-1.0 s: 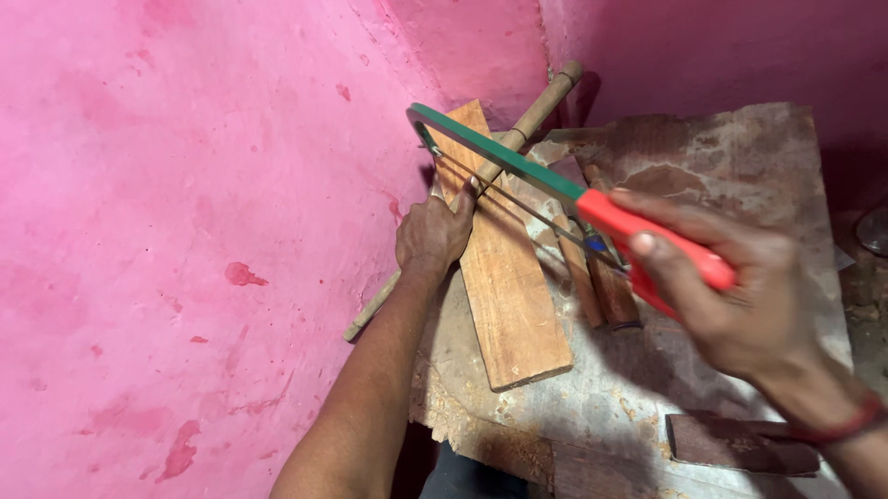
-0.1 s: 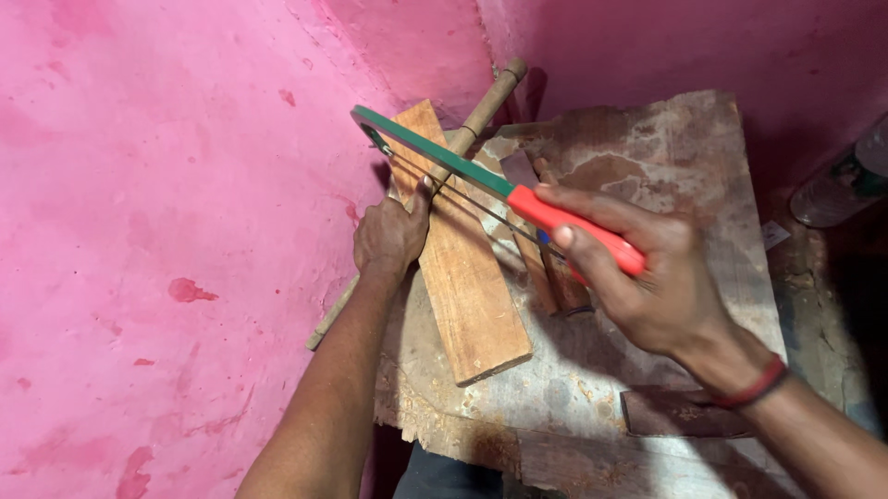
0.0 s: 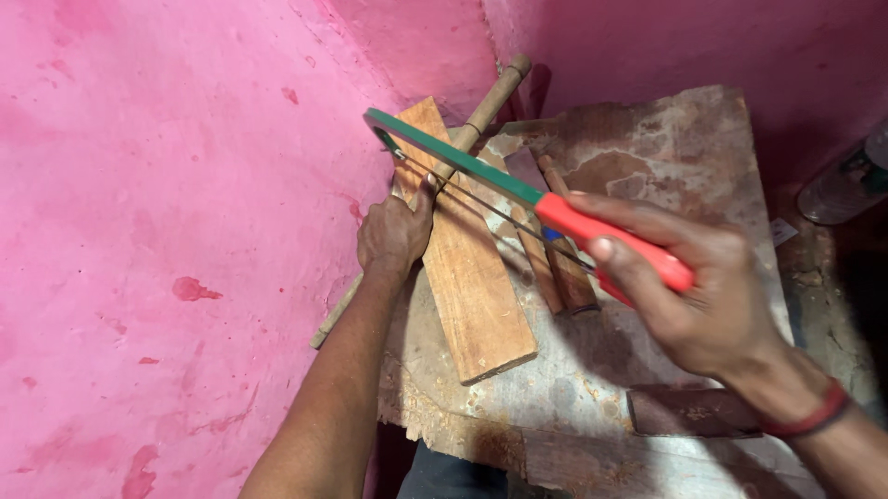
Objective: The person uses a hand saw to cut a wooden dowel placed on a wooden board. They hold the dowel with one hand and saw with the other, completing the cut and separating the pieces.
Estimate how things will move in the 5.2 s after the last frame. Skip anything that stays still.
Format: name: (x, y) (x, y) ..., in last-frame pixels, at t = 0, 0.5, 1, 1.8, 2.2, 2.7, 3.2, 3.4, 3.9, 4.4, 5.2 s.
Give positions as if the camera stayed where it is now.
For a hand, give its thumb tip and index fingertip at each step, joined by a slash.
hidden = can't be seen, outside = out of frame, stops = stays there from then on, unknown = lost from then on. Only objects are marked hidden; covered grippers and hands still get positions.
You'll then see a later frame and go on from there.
green hacksaw with red handle: (524, 194) (496, 176) (484, 177) (492, 178) (509, 181) (535, 194) (512, 184) (526, 189) (525, 195) (490, 174) (522, 186)
left hand: (430, 179)/(401, 215) (432, 179)/(402, 218) (431, 179)/(401, 217) (431, 179)/(398, 193) (432, 178)/(402, 211) (433, 180)/(402, 215) (432, 177)/(405, 213) (423, 177)/(400, 192) (428, 178)/(400, 193) (428, 177)/(395, 179) (428, 175)/(404, 213)
right hand: (598, 246)/(582, 204) (570, 224)/(559, 187) (547, 220)/(538, 180) (559, 222)/(550, 184) (575, 224)/(563, 187) (611, 246)/(595, 204) (586, 226)/(572, 188) (603, 237)/(589, 197) (601, 245)/(583, 206) (561, 220)/(552, 186) (599, 230)/(586, 195)

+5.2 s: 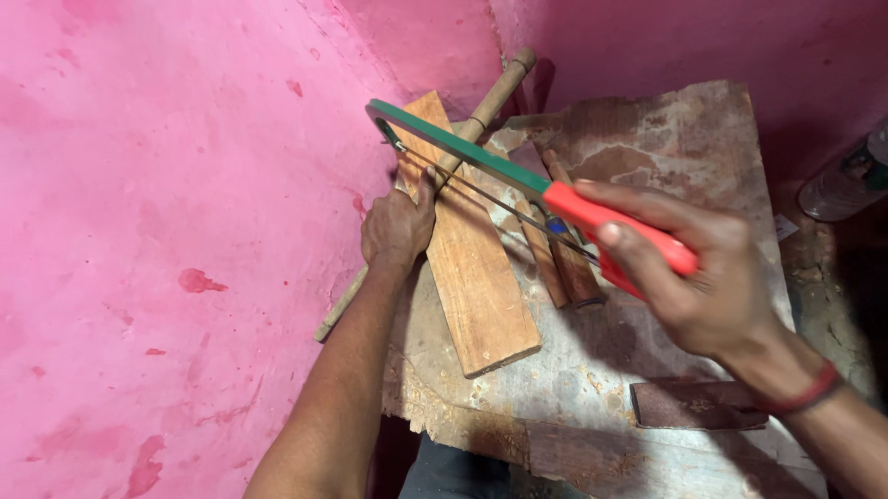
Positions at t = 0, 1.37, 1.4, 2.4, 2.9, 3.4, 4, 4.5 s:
left hand: (432, 171)/(407, 210) (439, 176)/(408, 211) (439, 176)/(408, 211) (440, 175)/(409, 206) (353, 168)/(353, 178) (170, 210)/(220, 182) (341, 233)/(378, 230) (418, 201)/(392, 224)
right hand: (607, 228)/(593, 193) (610, 229)/(594, 191) (617, 232)/(601, 195) (600, 230)/(588, 193) (598, 223)/(585, 187) (590, 220)/(580, 183) (588, 218)/(575, 181) (596, 228)/(583, 186)

